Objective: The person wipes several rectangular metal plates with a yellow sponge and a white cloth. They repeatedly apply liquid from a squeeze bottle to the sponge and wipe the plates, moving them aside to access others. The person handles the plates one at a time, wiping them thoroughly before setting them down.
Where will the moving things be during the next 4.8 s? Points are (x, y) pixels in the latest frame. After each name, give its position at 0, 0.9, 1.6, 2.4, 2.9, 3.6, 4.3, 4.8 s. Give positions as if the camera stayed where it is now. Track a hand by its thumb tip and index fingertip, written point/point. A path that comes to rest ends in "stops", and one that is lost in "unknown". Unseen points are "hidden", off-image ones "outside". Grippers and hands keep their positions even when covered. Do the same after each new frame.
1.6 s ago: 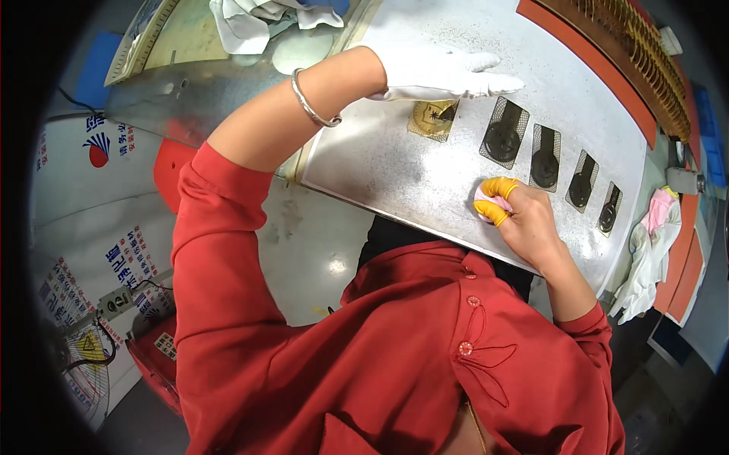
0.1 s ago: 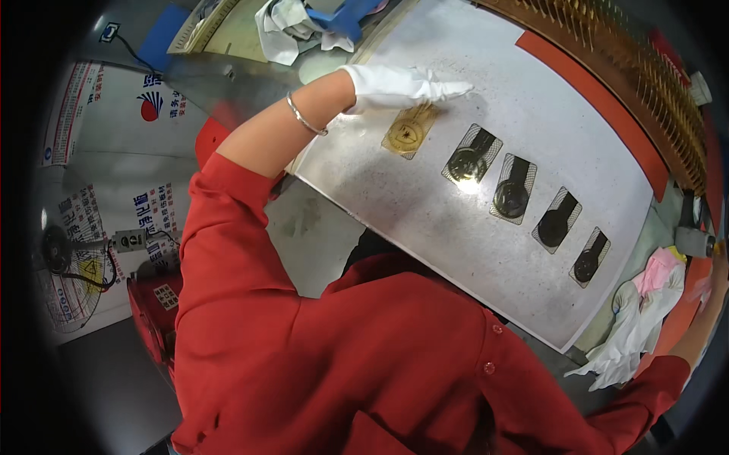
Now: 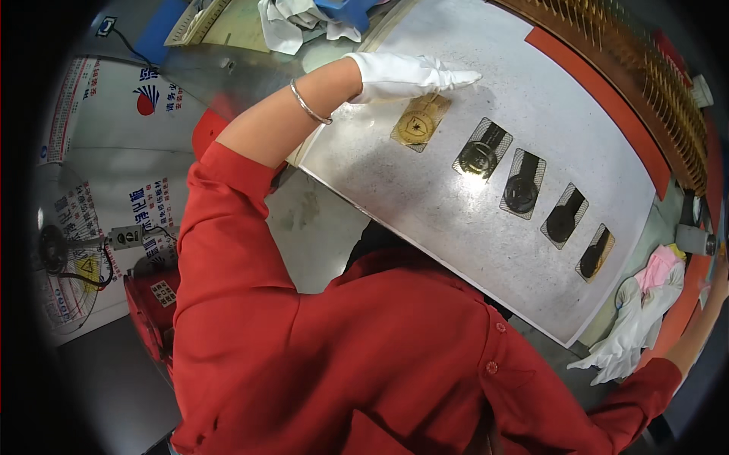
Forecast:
small pink wiping cloth: hidden (455, 140) (440, 139) (478, 238) (477, 239) (471, 238) (505, 275) (493, 176)
left hand: (424, 81)/(441, 72) (426, 106)/(443, 89) (425, 102)/(444, 84) (460, 111)/(478, 94) (462, 81)/(473, 78) (498, 120)/(514, 115) (538, 138)/(548, 132) (458, 152)/(493, 112)
right hand: (724, 247)/(728, 243) (448, 138)/(454, 133) (431, 136)/(437, 134) (466, 231)/(471, 224) (464, 235)/(470, 227) (459, 235)/(462, 227) (494, 269)/(499, 264) (491, 179)/(493, 170)

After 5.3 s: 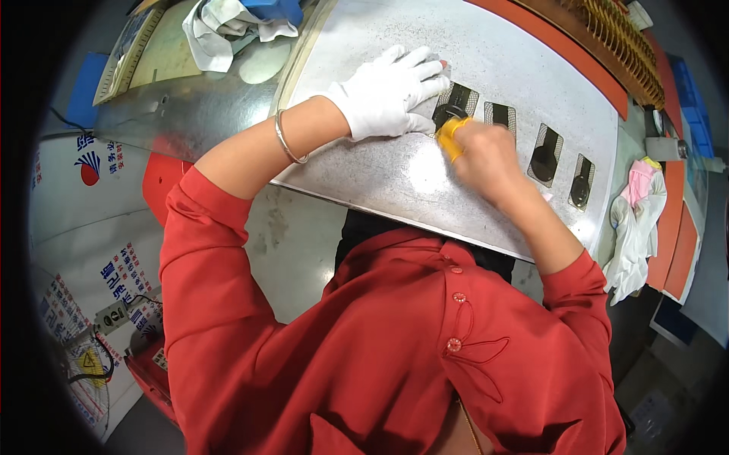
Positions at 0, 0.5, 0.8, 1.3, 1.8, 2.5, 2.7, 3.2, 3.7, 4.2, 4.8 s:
small pink wiping cloth: (456, 139) (516, 220) (517, 223) (515, 222) (512, 223) (520, 231) (533, 238) (531, 238) (536, 240) (534, 238) (529, 238)
left hand: (426, 125)/(449, 83) (510, 104)/(491, 67) (537, 100)/(515, 84) (564, 139)/(545, 107) (592, 142)/(549, 99) (603, 164)/(579, 123) (616, 170)/(592, 139) (607, 147)/(588, 127) (559, 98)/(536, 91) (627, 182)/(604, 148) (629, 186)/(606, 152)
right hand: (451, 137)/(459, 138) (505, 217)/(506, 210) (503, 219)/(505, 212) (504, 217)/(508, 214) (502, 219)/(504, 216) (510, 231)/(512, 224) (524, 235)/(526, 230) (522, 235)/(525, 231) (526, 234)/(528, 232) (524, 235)/(526, 230) (522, 239)/(523, 232)

